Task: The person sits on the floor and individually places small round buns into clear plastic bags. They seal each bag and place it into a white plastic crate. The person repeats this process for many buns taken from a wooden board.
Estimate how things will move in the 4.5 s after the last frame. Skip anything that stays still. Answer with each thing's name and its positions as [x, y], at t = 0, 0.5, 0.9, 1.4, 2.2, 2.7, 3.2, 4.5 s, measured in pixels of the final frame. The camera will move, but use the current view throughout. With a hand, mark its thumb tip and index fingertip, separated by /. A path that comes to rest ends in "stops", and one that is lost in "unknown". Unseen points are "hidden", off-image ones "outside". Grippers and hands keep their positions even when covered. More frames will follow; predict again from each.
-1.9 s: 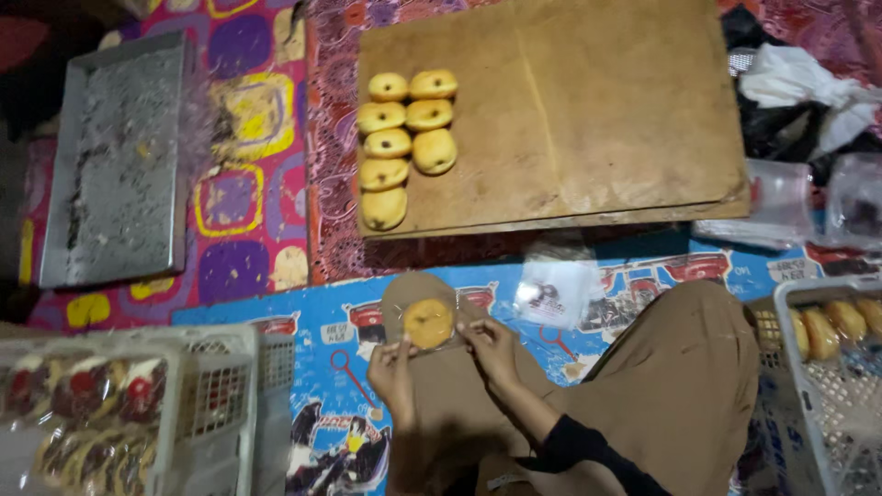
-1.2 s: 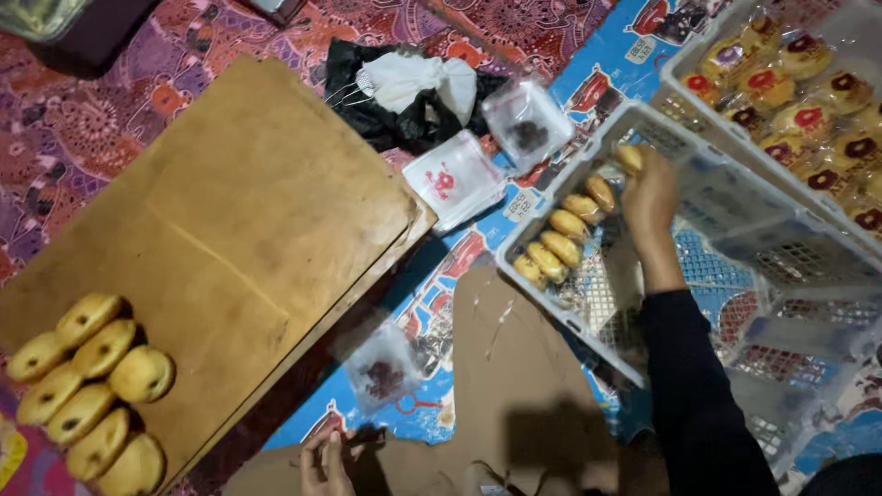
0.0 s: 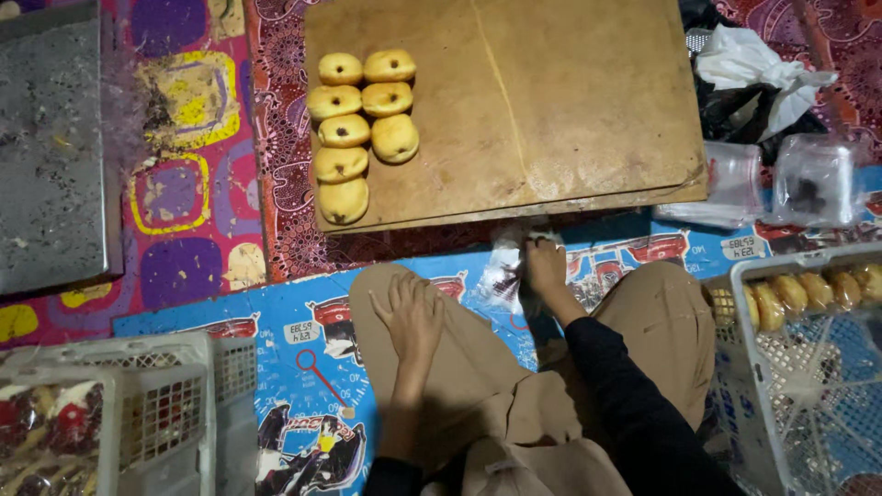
round golden bun: [394, 138] [394, 138] [394, 138] [391, 143] [418, 276] [513, 386] [509, 384] [407, 305]
clear plastic bag with logo: [507, 273] [511, 277] [534, 258] [321, 259] [407, 282] [513, 385] [508, 384] [406, 304]
left hand: [439, 298]/[426, 284] [499, 285]/[479, 261] [556, 303]/[536, 256] [285, 257]/[294, 246] [379, 275]/[387, 231] [495, 337]/[511, 333] [501, 353]/[495, 350] [371, 294]/[373, 294]
right hand: [528, 264]/[529, 247] [534, 286]/[533, 285] [516, 290]/[516, 256] [378, 164]/[416, 136] [455, 322]/[447, 319] [497, 340]/[501, 318] [524, 354]/[512, 332] [445, 272]/[449, 280]

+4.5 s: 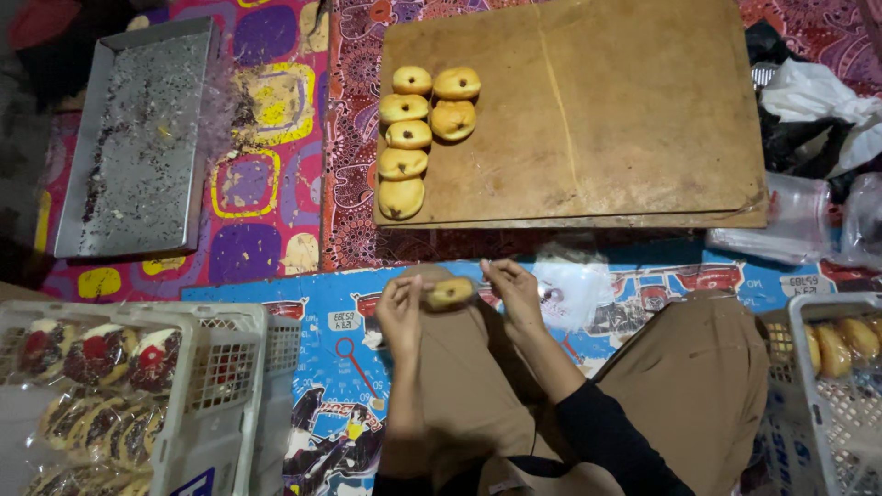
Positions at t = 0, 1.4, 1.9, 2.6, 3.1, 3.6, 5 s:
round golden bun: [449, 292] [495, 263] stops
round golden bun: [452, 120] [452, 120] [449, 116] [479, 251] [479, 264] [510, 287] [544, 364]
clear plastic bag with logo: [449, 289] [495, 263] stops
clear plastic bag with logo: [565, 289] [566, 245] [372, 243] [449, 243] [471, 258] [510, 280] [541, 357]
left hand: [416, 279]/[417, 280] [586, 290]/[568, 246] [333, 234]/[344, 227] [417, 243]/[419, 203] [432, 253]/[468, 214] [475, 284]/[500, 264] [532, 334]/[526, 336]
right hand: [487, 266]/[490, 275] [552, 267]/[577, 216] [437, 133]/[475, 102] [488, 285]/[504, 230] [524, 288]/[529, 257] [522, 292]/[518, 274] [553, 330]/[552, 316]

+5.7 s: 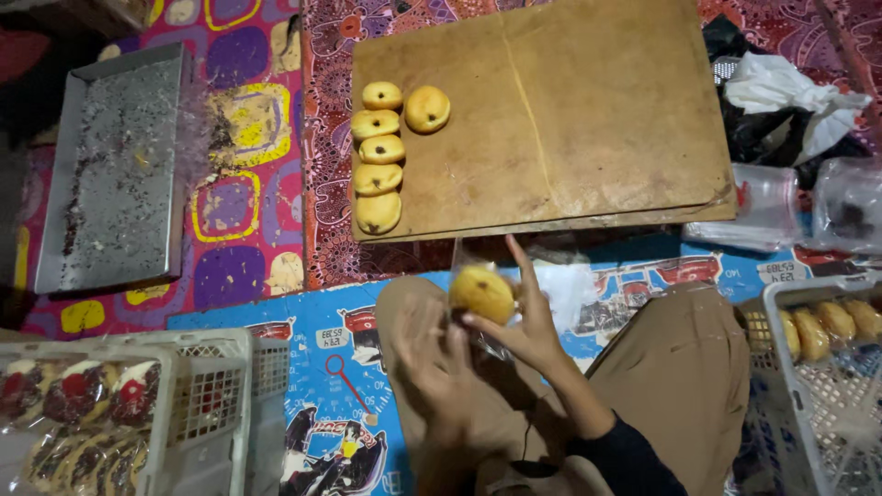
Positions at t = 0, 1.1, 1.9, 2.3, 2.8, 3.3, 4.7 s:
round golden bun: [482, 296] [459, 329] [482, 267] [468, 269] stops
round golden bun: [427, 109] [427, 109] [427, 109] [427, 109] [427, 109] [446, 145] [517, 361]
clear plastic bag with logo: [482, 288] [459, 320] [482, 267] [468, 269] stops
clear plastic bag with logo: hidden hidden [542, 289] [557, 281] [405, 264] [371, 262] [512, 357]
left hand: [451, 324]/[425, 301] [434, 286]/[422, 303] [466, 261]/[455, 259] [557, 291]/[566, 286] [371, 244]/[385, 243] [323, 263]/[353, 240] [489, 319]/[502, 305]
right hand: [468, 321]/[509, 242] [481, 272]/[481, 281] [560, 283]/[562, 282] [570, 315]/[559, 304] [439, 260]/[432, 232] [433, 160]/[457, 127] [496, 325]/[492, 306]

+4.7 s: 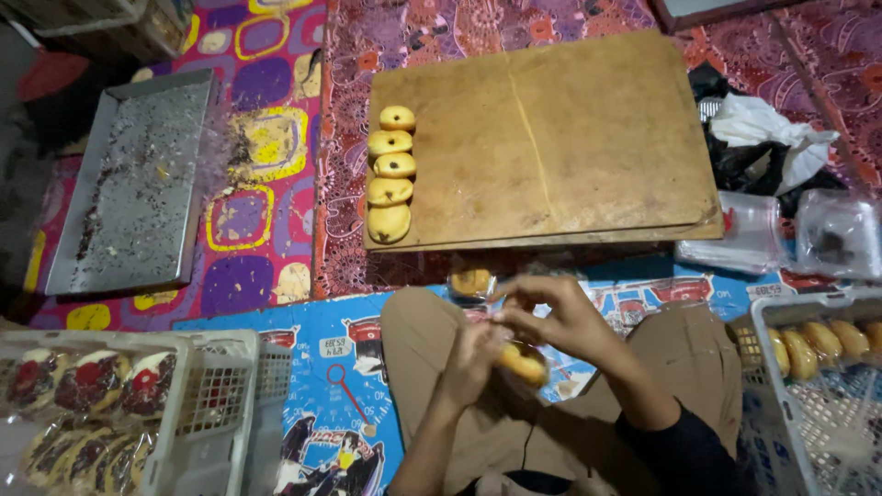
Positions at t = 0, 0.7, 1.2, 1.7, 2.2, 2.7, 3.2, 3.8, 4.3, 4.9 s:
round golden bun: [470, 281] [470, 281] [470, 281] [470, 281] [470, 281] [480, 297] [646, 312] [806, 404] [840, 431] [840, 431]
round golden bun: [521, 364] [478, 347] [489, 319] [458, 344] [443, 324] [479, 293] [634, 350] [776, 400] [812, 429] [812, 429]
clear plastic bag with logo: [470, 281] [470, 281] [470, 281] [470, 281] [470, 281] [480, 297] [646, 312] [806, 404] [840, 431] [840, 431]
clear plastic bag with logo: [517, 357] [478, 343] [486, 318] [458, 338] [443, 324] [479, 293] [635, 350] [776, 400] [812, 429] [812, 429]
clear plastic bag with logo: hidden hidden hidden hidden hidden hidden hidden [571, 302] [554, 299] [538, 294]
left hand: [495, 321]/[507, 310] [461, 332]/[473, 321] [443, 340]/[427, 308] [420, 311]/[425, 312] [419, 325]/[412, 325] [480, 272]/[468, 283] [597, 329]/[609, 304] [486, 288]/[503, 287] [472, 308]/[462, 298] [522, 300]/[496, 271]
right hand: [504, 324]/[501, 306] [642, 257]/[635, 249] [478, 340]/[495, 280] [488, 296]/[481, 303] [461, 328]/[477, 320] [489, 283]/[515, 288] [633, 355]/[646, 309] [759, 403]/[787, 388] [559, 304]/[564, 290] [555, 306]/[552, 306]

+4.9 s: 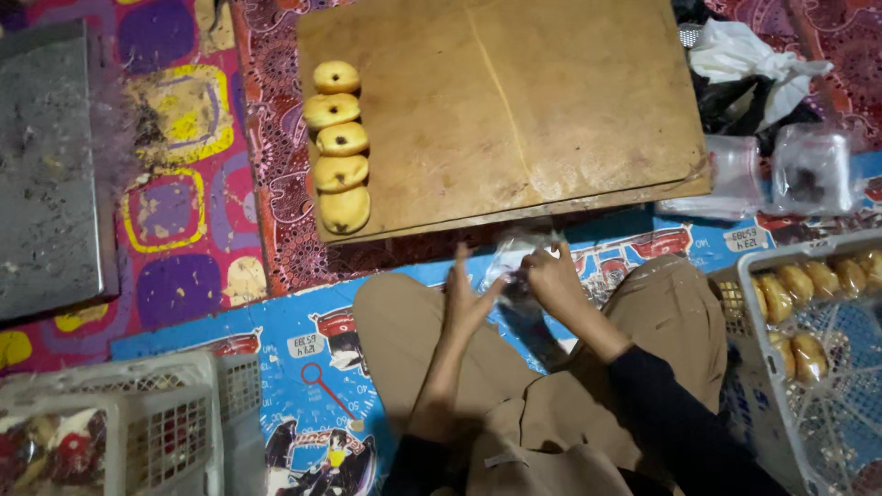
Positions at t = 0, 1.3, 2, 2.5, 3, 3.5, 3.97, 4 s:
round golden bun: [345, 209] [372, 234] [389, 307] [503, 395] [472, 379] [464, 320] [445, 365] [441, 360]
clear plastic bag with logo: [515, 269] [305, 319] [378, 307] [498, 398] [472, 380] [462, 323] [441, 355] [440, 350]
left hand: [500, 279]/[468, 249] [264, 321]/[296, 301] [351, 304]/[362, 264] [478, 355]/[476, 347] [458, 353]/[466, 337] [437, 364]/[404, 328] [398, 313]/[410, 317] [394, 309]/[405, 313]
right hand: [534, 276]/[531, 275] [369, 257]/[416, 192] [418, 346]/[405, 322] [473, 359]/[480, 333] [553, 288]/[552, 270] [451, 345]/[484, 271] [467, 298]/[461, 303] [468, 292]/[464, 301]

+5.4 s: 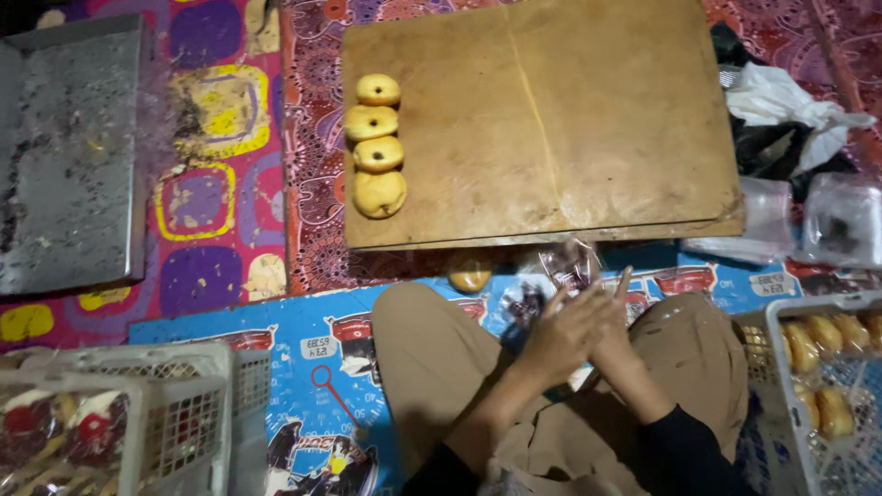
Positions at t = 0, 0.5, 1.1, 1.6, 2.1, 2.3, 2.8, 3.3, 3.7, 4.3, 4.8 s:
round golden bun: [379, 193] [379, 193] [423, 300] [464, 326] [464, 350] [461, 352] [470, 352] [474, 370] [453, 368] [446, 391] [447, 371]
clear plastic bag with logo: [569, 270] [290, 315] [373, 289] [395, 300] [398, 316] [387, 333] [393, 344] [388, 368] [388, 379] [389, 427] [432, 397]
left hand: [594, 326]/[602, 307] [262, 305]/[275, 294] [342, 289]/[351, 256] [351, 300]/[348, 260] [362, 322]/[333, 274] [370, 335]/[334, 273] [380, 351]/[328, 300] [388, 356]/[322, 317] [395, 375]/[315, 317] [451, 433]/[392, 302] [435, 404]/[422, 297]
right hand: [551, 307]/[549, 285] [366, 245]/[398, 217] [432, 324]/[498, 230] [468, 349]/[541, 238] [475, 382]/[453, 308] [478, 385]/[440, 357] [487, 380]/[505, 314] [494, 397]/[552, 310] [478, 401]/[481, 359] [464, 401]/[530, 351] [471, 408]/[503, 338]

